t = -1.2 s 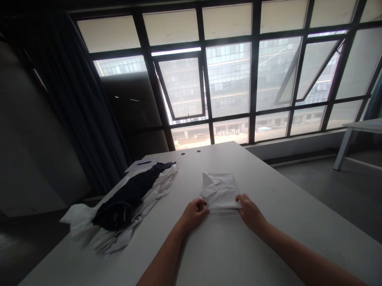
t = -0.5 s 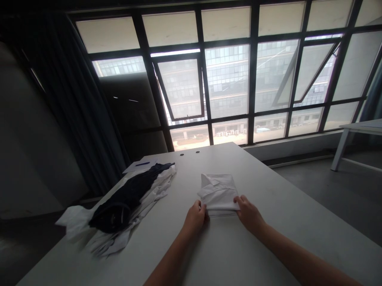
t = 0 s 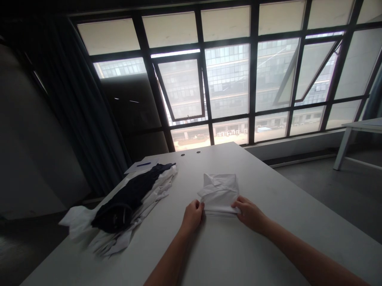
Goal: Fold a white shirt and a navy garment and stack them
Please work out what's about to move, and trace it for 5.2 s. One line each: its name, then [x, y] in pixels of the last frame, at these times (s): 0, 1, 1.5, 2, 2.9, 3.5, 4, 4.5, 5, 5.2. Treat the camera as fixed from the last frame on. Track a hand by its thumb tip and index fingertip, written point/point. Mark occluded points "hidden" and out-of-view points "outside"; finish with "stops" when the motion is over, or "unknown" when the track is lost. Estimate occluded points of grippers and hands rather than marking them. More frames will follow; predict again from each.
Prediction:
white collared shirt: [220, 195] [219, 196] [219, 196] [222, 196] [224, 203] [220, 205] [211, 199] [210, 198] [206, 198] [205, 199]
left hand: [203, 203]/[201, 209] [201, 209]/[199, 212] [199, 208]/[197, 206] [234, 235]/[232, 215] [218, 217]/[210, 205] [209, 210]/[202, 197] [231, 227]/[229, 222] [219, 221]/[220, 219] [201, 227]/[204, 219] [197, 225]/[200, 214]
right hand: [241, 214]/[233, 209] [242, 220]/[235, 220] [245, 221]/[235, 221] [242, 224]/[235, 223] [236, 240]/[220, 230] [240, 205]/[236, 204] [240, 207]/[234, 205] [236, 203]/[235, 201] [223, 204]/[227, 205] [222, 202]/[225, 206]

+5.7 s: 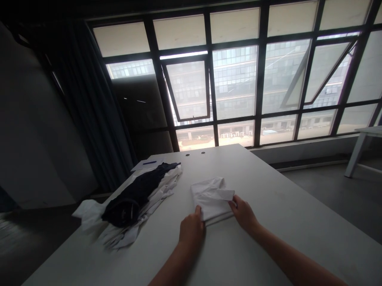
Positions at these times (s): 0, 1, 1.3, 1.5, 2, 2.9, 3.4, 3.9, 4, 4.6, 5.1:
left hand: [198, 222]/[199, 209] [198, 223]/[200, 221] [200, 221]/[199, 218] [199, 219]/[200, 214] [198, 218]/[203, 215] [200, 222]/[204, 220] [201, 223]/[204, 221] [205, 218]/[205, 221] [204, 218]/[204, 223] [205, 218]/[206, 221] [212, 225]/[216, 233]
right hand: [230, 202]/[230, 203] [232, 207]/[236, 211] [232, 208]/[236, 211] [233, 208]/[236, 211] [230, 207]/[234, 210] [206, 220]/[205, 217] [207, 218]/[206, 219] [231, 214]/[229, 216] [235, 211]/[235, 213] [238, 206]/[241, 213] [240, 211]/[239, 210]

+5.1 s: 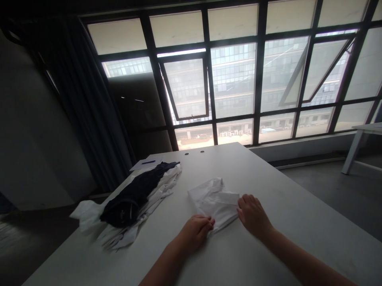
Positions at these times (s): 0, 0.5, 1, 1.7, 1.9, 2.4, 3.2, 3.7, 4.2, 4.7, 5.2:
white collared shirt: [214, 204] [215, 206] [215, 205] [221, 226] [220, 225] [222, 243] [224, 244] [226, 246] [227, 247] stops
left hand: [211, 224]/[215, 231] [211, 227]/[216, 214] [214, 234]/[216, 215] [216, 236]/[213, 220] [212, 233]/[208, 211] [207, 225]/[204, 230] [194, 217]/[193, 219] [202, 210]/[203, 208] [209, 226]/[209, 227] [210, 230]/[211, 232] [212, 222]/[214, 223]
right hand: [239, 210]/[238, 209] [226, 252]/[214, 222] [226, 237]/[220, 221] [228, 234]/[226, 211] [229, 228]/[228, 206] [235, 217]/[228, 210] [236, 220]/[231, 202] [232, 205]/[224, 199] [222, 202]/[225, 205] [223, 206]/[216, 202] [221, 218]/[217, 220]

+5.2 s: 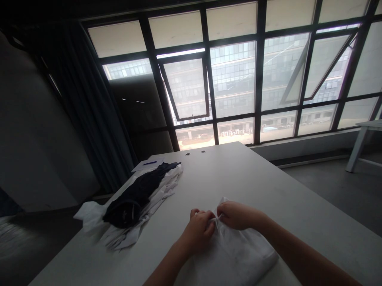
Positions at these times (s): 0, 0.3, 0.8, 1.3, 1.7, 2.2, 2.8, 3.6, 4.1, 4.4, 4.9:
white collared shirt: [230, 249] [229, 248] [230, 242] [256, 196] [263, 183] [256, 177] [260, 172] [258, 166] stops
navy garment: [139, 195] [139, 195] [139, 195] [139, 195] [139, 195] [139, 195] [139, 195] [139, 195] [139, 195] [138, 192] [145, 181]
left hand: [214, 222]/[216, 223] [217, 216]/[217, 222] [185, 202]/[186, 203] [184, 204]/[186, 205] [188, 208]/[189, 208] [189, 209]/[191, 210] [189, 211]/[191, 211] [193, 210]/[194, 212] [187, 204]/[188, 198] [144, 201]/[140, 195] [135, 182]/[131, 186]
right hand: [223, 218]/[219, 220] [221, 216]/[216, 213] [203, 284]/[204, 276] [228, 211]/[229, 199] [246, 196]/[243, 186] [248, 191]/[248, 182] [244, 191]/[248, 180] [246, 192]/[248, 183] [235, 207]/[237, 196] stops

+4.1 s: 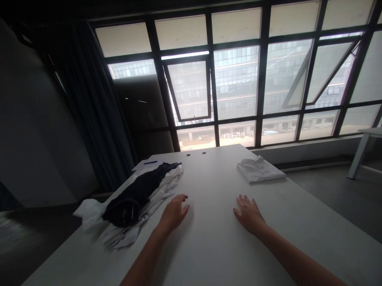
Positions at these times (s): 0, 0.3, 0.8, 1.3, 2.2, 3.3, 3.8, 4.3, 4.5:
navy garment: [138, 195] [139, 191] [146, 181] [187, 203] [210, 201] [211, 206] [203, 204] [221, 213] [224, 223]
left hand: [187, 205]/[188, 199] [144, 200]/[140, 194] [137, 181]/[132, 184] [231, 239]/[232, 241] [190, 215]/[198, 215] [175, 198]/[180, 192] [155, 183]/[158, 184] [164, 186]/[162, 182] [175, 192]/[170, 187]
right hand: [235, 209]/[237, 198] [235, 210]/[237, 199] [236, 210]/[237, 199] [243, 201]/[236, 196] [244, 205]/[240, 205] [252, 200]/[243, 194] [272, 169]/[269, 165] [275, 169]/[275, 165] [263, 178]/[263, 175]

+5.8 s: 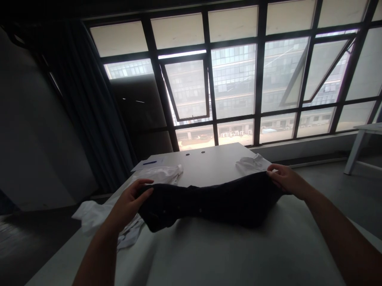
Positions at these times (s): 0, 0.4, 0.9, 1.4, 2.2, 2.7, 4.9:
navy garment: [209, 203] [216, 209] [214, 205] [214, 201] [216, 206] [215, 201] [217, 234]
left hand: [153, 189]/[153, 182] [170, 193]/[168, 192] [191, 226]/[186, 211] [174, 195]/[180, 193] [207, 225]/[207, 213] [189, 202]/[194, 201] [172, 202]/[173, 200]
right hand: [265, 173]/[267, 176] [249, 206]/[248, 201] [240, 218]/[242, 218] [237, 190]/[244, 192] [239, 214]/[239, 204] [249, 196]/[242, 194] unknown

